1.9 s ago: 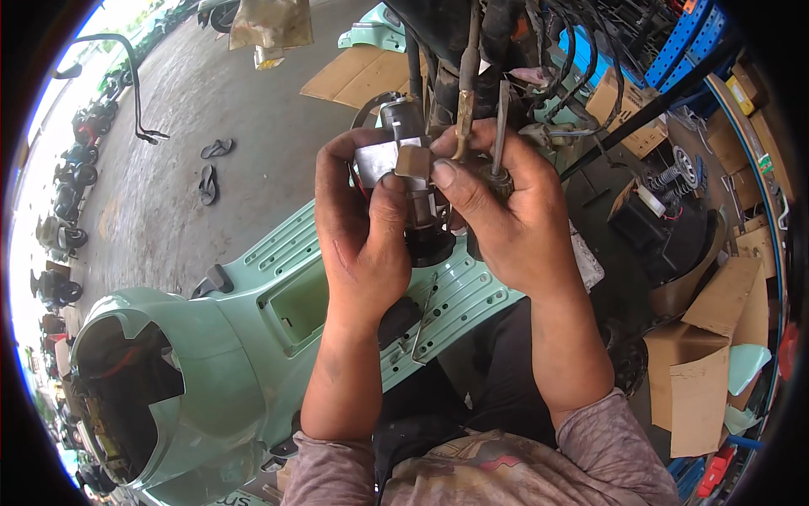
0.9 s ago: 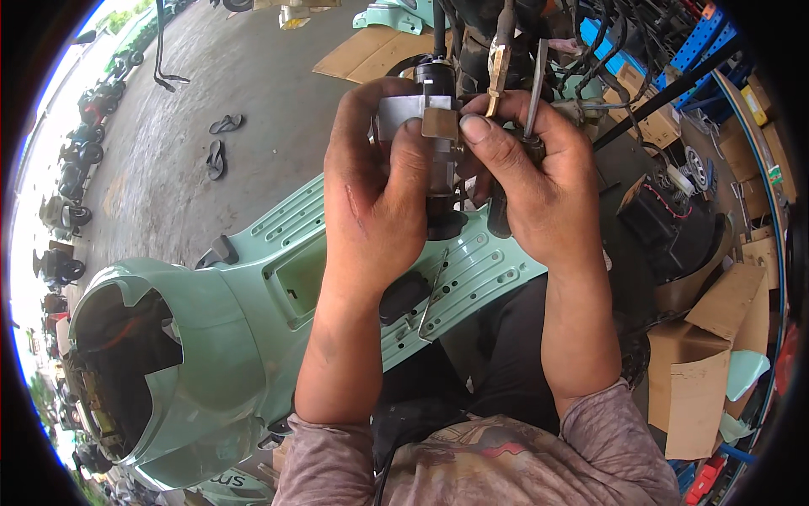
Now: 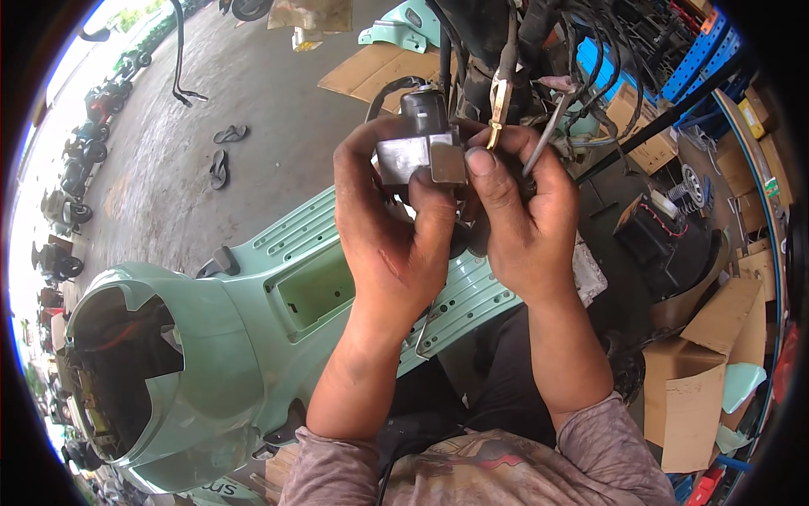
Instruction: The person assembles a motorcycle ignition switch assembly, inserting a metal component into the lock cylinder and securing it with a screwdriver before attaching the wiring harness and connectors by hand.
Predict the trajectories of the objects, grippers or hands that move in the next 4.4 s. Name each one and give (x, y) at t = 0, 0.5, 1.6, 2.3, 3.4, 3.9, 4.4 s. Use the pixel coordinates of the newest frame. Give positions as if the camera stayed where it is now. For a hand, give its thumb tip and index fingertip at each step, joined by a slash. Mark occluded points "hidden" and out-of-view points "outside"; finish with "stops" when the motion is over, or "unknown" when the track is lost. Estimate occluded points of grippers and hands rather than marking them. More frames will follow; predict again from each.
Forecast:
silver and black ignition switch: (422, 158) (417, 161) (413, 142) (394, 134) (396, 162) (412, 166) (366, 131)
screwdriver with black and yellow handle: (526, 175) (527, 175) (502, 128) (478, 115) (488, 146) (504, 159) (490, 198)
cable with brass bracket end: (498, 119) (500, 126) (480, 95) (462, 98) (472, 114) (481, 117) (468, 102)
left hand: (432, 173)/(397, 131) (430, 182)/(390, 134) (398, 141)/(382, 103) (381, 138)/(361, 105) (380, 158)/(364, 118) (395, 156)/(374, 119) (380, 149)/(344, 108)
right hand: (474, 157)/(475, 149) (479, 166)/(472, 153) (459, 115)/(446, 120) (439, 114)/(431, 113) (440, 139)/(442, 139) (447, 156)/(462, 155) (489, 254)/(491, 170)

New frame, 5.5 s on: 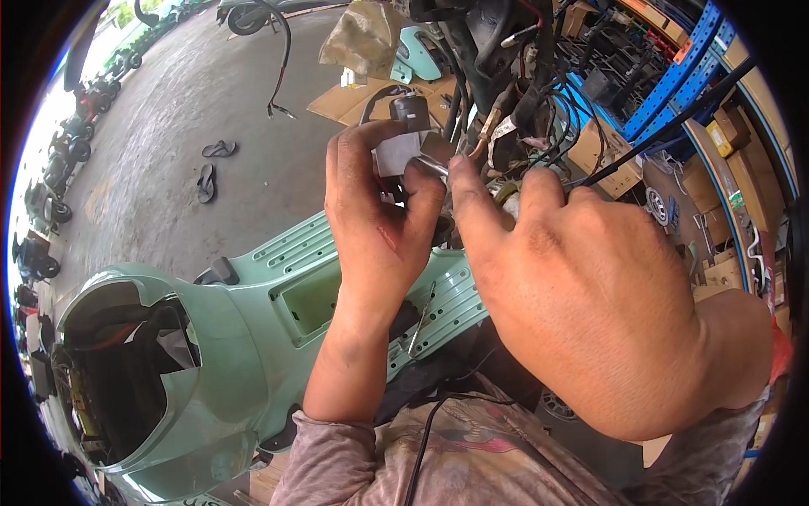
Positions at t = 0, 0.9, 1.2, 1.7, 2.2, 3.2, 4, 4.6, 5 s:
silver and black ignition switch: (411, 152) (427, 168) (431, 165) (452, 179) (482, 182) (512, 197) (538, 213) (542, 222) (550, 218)
screwdriver with black and yellow handle: (503, 197) (506, 190) (508, 175) (474, 188) (546, 209) (581, 224) (610, 226) (610, 239) (616, 242)
cable with brass bracket end: (484, 139) (496, 138) (499, 134) (504, 156) (522, 164) (539, 174) (550, 165) stops
left hand: (416, 168)/(396, 130) (448, 185)/(412, 139) (452, 181)/(420, 134) (473, 193)/(437, 167) (494, 206)/(468, 153) (512, 217)/(509, 157) (536, 163)/(543, 168) (526, 165)/(550, 189) (526, 169)/(556, 190)
right hand: (524, 239)/(482, 166) (522, 227)/(473, 161) (545, 220)/(491, 154) (558, 254)/(525, 197) (572, 252)/(538, 196) (590, 257)/(563, 215) (614, 254)/(589, 216) (628, 269)/(603, 223) (634, 273)/(610, 227)

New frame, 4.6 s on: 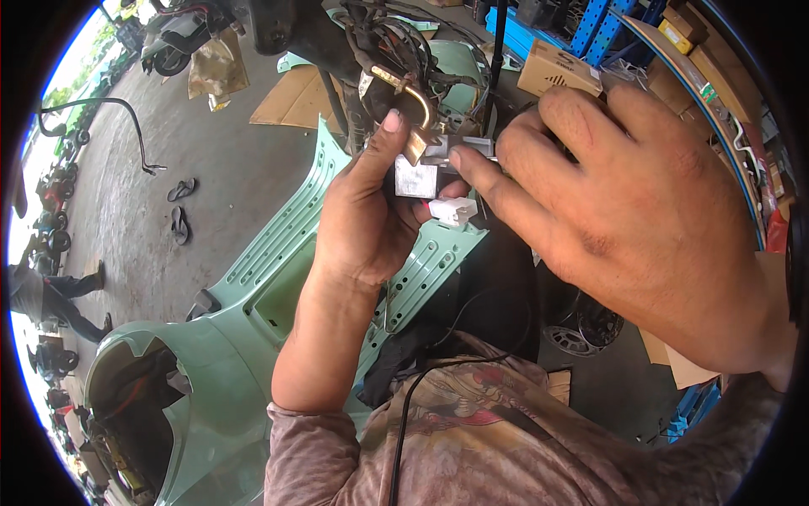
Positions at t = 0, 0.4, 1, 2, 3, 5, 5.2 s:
silver and black ignition switch: (430, 164) (438, 157) (439, 157) (428, 153) stops
screwdriver with black and yellow handle: (493, 159) (505, 160) (525, 172) (527, 176) (518, 192) (447, 156) (449, 160)
left hand: (382, 113)/(432, 125) (385, 116)/(438, 125) (392, 115)/(435, 123) (374, 113)/(410, 116) (363, 112)/(404, 116) (367, 124)/(395, 115) (367, 130)/(399, 121)
right hand: (536, 189)/(476, 142) (547, 192)/(489, 144) (563, 209)/(491, 159) (560, 235)/(471, 163) (551, 233)/(489, 166) (492, 159)/(514, 149) (499, 175)/(517, 161)

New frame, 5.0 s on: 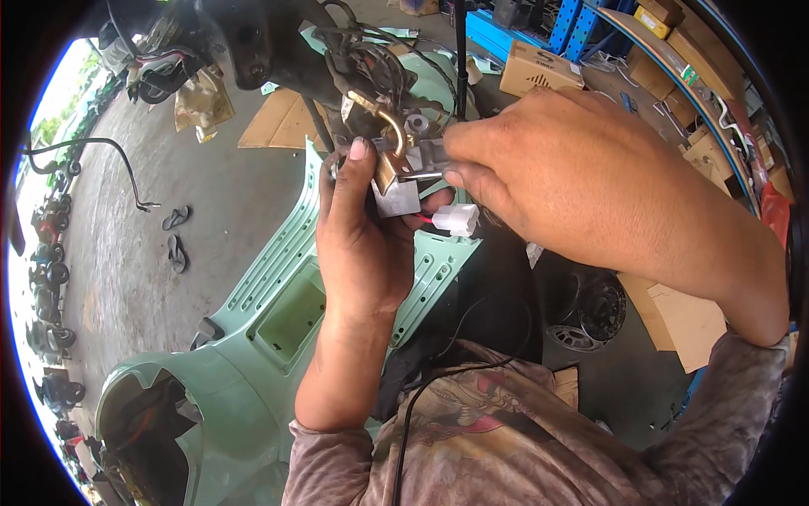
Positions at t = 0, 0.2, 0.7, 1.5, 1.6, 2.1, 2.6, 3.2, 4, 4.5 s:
silver and black ignition switch: (407, 170) (409, 169) (421, 176) (429, 179) (430, 179) (407, 200) (410, 210) (404, 216) (422, 218) (397, 198)
screwdriver with black and yellow handle: (432, 175) (435, 178) (447, 186) (451, 196) (452, 196) (428, 200) (425, 205) (426, 217) (444, 214) (416, 197)
cable with brass bracket end: (394, 126) (398, 129) (402, 137) (398, 154) (400, 151) (391, 152) (392, 161) (381, 161) (393, 157) (373, 147)
left hand: (352, 148)/(379, 137) (353, 154)/(383, 141) (363, 163)/(386, 148) (370, 184)/(392, 160) (370, 182)/(390, 157) (357, 177)/(379, 170) (373, 194)/(388, 172) (363, 181)/(392, 176) (387, 213)/(400, 177) (380, 199)/(340, 158)
right hand: (477, 174)/(498, 161) (485, 189)/(502, 173) (493, 192)/(511, 183) (492, 199)/(508, 188) (489, 196)/(503, 183) (460, 197)/(449, 178) (465, 209)/(480, 205) (498, 233)/(488, 231) (477, 212)/(487, 221) (457, 204)/(475, 197)

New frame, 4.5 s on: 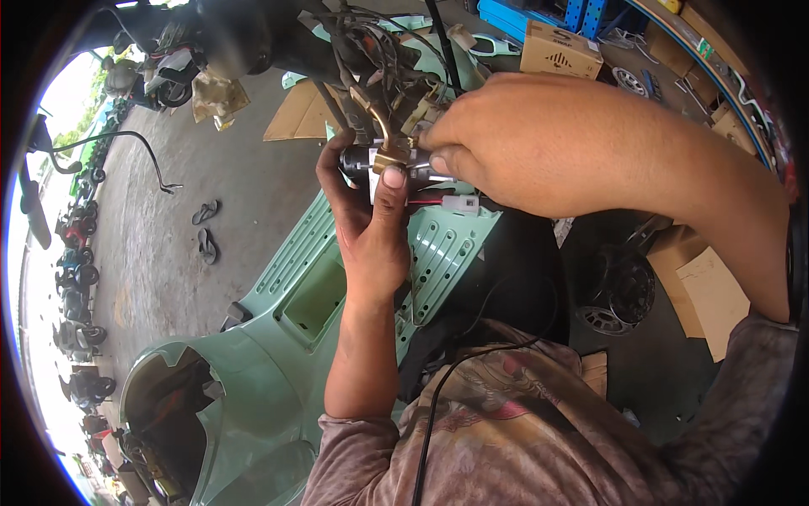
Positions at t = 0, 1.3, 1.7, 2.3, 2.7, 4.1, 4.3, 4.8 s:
silver and black ignition switch: (407, 167) (409, 173) (407, 173) (407, 171) (402, 168) (389, 185) (391, 191) (398, 183)
screwdriver with black and yellow handle: (423, 164) (420, 161) (418, 162) (421, 164) (421, 167) (465, 178) (439, 168) (448, 176)
cable with brass bracket end: (380, 120) (390, 112) (387, 114) (388, 113) (387, 112) (369, 114) (361, 116) (370, 105)
left hand: (388, 167)/(351, 134) (358, 154)/(369, 135) (356, 154)/(365, 137) (362, 149)/(361, 137) (357, 150)/(360, 134) (330, 158)/(352, 151) (314, 164)/(362, 159) (314, 153)/(362, 145)
right hand: (463, 167)/(483, 162) (450, 154)/(458, 153) (444, 154)/(447, 157) (456, 159)/(456, 155) (456, 156)/(450, 166) (467, 212)/(449, 156) (456, 199)/(405, 154) (478, 178)/(411, 154)

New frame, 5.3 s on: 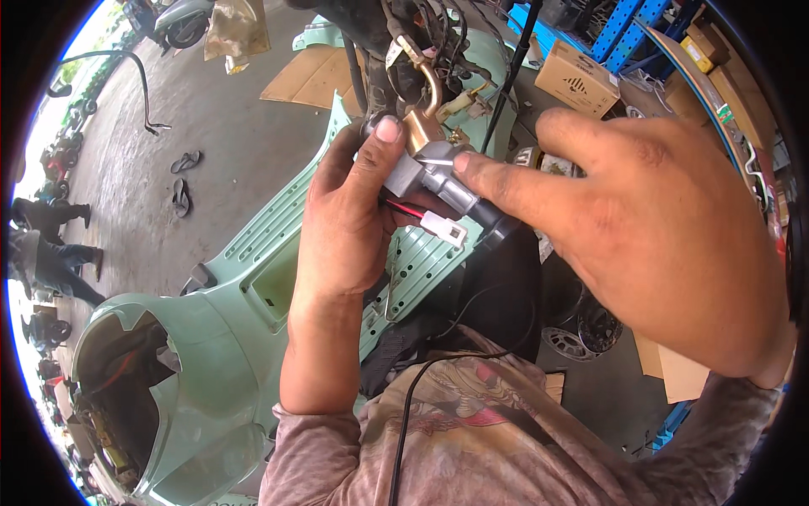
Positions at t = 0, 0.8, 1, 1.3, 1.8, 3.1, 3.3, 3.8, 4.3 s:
silver and black ignition switch: (435, 177) (394, 176) (390, 196) (403, 207) (388, 218) (331, 172) (333, 169) (353, 159) (352, 148)
screwdriver with black and yellow handle: (537, 164) (486, 134) (459, 157) (446, 176) (450, 206) (425, 38) (410, 36) (443, 130) (442, 139)
cable with brass bracket end: (434, 89) (359, 4) (359, 4) hidden hidden outside (345, 8) (408, 81) (414, 80)
left hand: (368, 121)/(411, 123) (332, 128)/(357, 131) (337, 139)/(368, 148) (353, 147)/(390, 163) (367, 169)/(370, 148) (266, 144)/(323, 130) (279, 139)/(317, 118) (290, 127)/(333, 119) (320, 129)/(328, 101)
right hand: (552, 199)/(480, 161) (437, 178)/(426, 101) (416, 204)/(403, 142) (404, 200)/(390, 150) (419, 244)/(402, 159) outside outside/(331, 18) (400, 100)/(384, 112) (396, 111)/(398, 113)

